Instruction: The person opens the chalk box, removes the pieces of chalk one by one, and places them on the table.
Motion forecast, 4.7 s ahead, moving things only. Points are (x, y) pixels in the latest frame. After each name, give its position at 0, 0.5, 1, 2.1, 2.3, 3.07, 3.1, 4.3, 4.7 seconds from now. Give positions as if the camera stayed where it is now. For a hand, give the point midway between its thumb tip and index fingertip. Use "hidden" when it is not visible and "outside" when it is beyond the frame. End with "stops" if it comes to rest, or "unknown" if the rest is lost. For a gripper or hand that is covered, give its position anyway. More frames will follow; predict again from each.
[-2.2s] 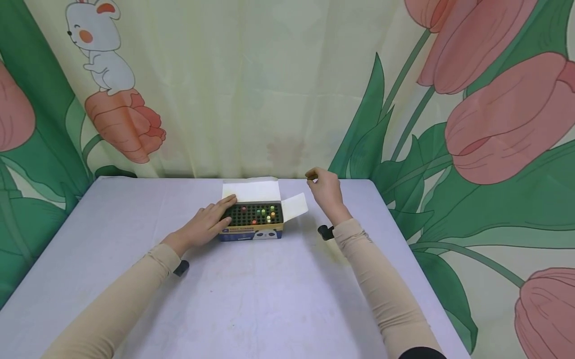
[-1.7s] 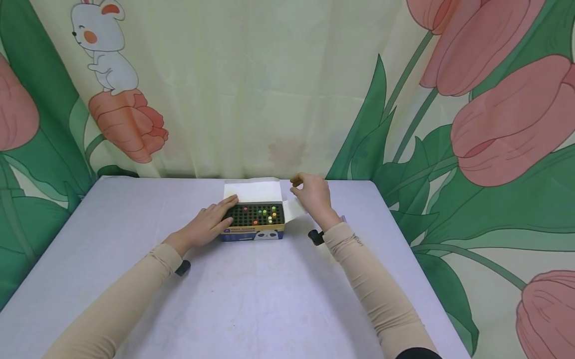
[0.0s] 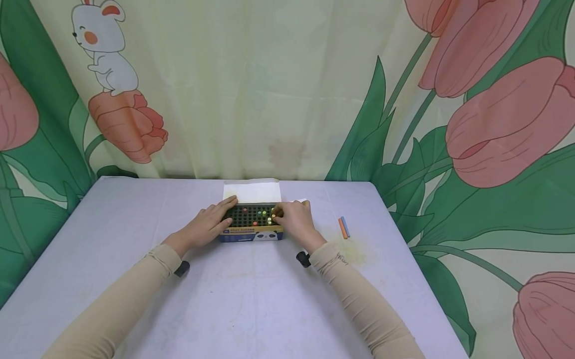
yellow chalk stick: (274, 214) (274, 215) (274, 214) (273, 212) (273, 212) (271, 208) (271, 208) (285, 206) (296, 207)
right hand: (275, 218) (275, 215) (275, 215) (276, 207) (276, 205) (271, 199) (271, 198) (286, 192) (294, 192)

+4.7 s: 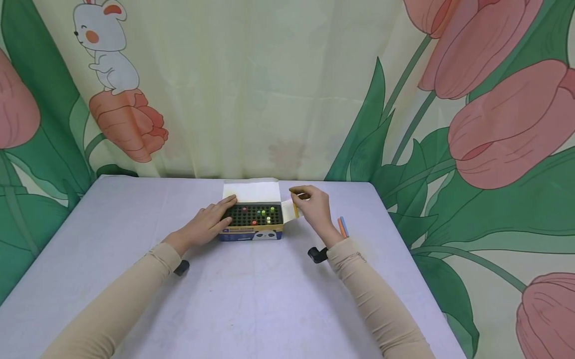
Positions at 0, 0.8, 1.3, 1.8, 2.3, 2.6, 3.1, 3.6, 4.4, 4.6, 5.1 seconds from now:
yellow chalk stick: (296, 206) (305, 209) (316, 211) (325, 217) (331, 221) (332, 223) hidden hidden hidden hidden (337, 224)
right hand: (293, 192) (306, 196) (316, 199) (325, 204) (330, 207) (331, 209) (333, 212) (337, 212) (329, 198) (322, 193) (291, 188)

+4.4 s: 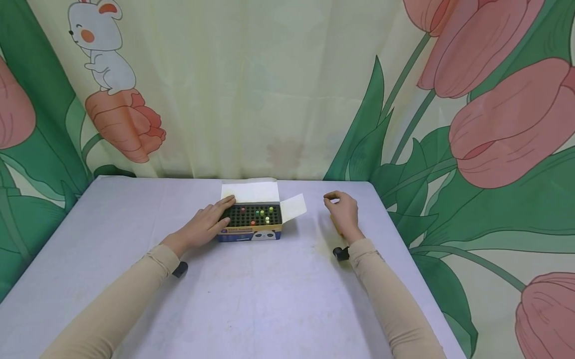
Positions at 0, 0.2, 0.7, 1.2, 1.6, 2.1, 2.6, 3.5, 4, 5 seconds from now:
right hand: (328, 198) (321, 192) (290, 188) (259, 209) (257, 214) (258, 213) (258, 213) (258, 209) (257, 206) (262, 186)

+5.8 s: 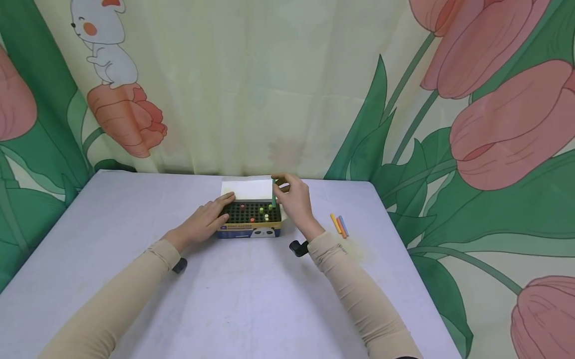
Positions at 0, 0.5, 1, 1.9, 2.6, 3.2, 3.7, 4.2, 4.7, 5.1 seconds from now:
green chalk stick: (274, 195) (294, 195) (314, 196) (330, 219) (333, 224) stops
right hand: (275, 182) (295, 180) (315, 182) (330, 205) (335, 211) (334, 215) (336, 213) (328, 188) (297, 186) (265, 207)

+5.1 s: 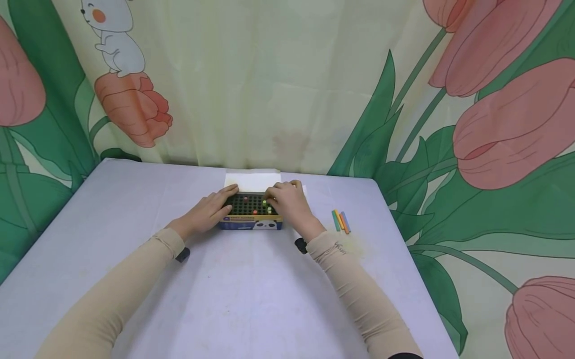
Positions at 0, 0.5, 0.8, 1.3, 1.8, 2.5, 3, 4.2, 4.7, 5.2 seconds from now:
red-orange chalk stick: (255, 211) (255, 211) (254, 213) (254, 212) (253, 211) (252, 208) (253, 204) (263, 195) (275, 189) (285, 186)
right hand: (268, 200) (258, 211) (256, 214) (255, 213) (254, 211) (253, 205) (256, 196) (271, 185) (281, 177) (289, 172)

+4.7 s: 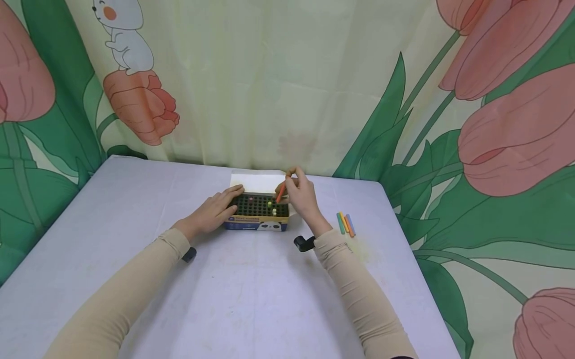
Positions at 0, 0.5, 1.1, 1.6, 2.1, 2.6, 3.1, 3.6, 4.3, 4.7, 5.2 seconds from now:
red-orange chalk stick: (282, 190) (292, 188) (308, 190) (323, 195) (331, 203) (333, 212) (336, 220) stops
right hand: (288, 178) (296, 173) (312, 176) (327, 180) (334, 191) (337, 201) (336, 207) (339, 210) (332, 192) (312, 180) (293, 187)

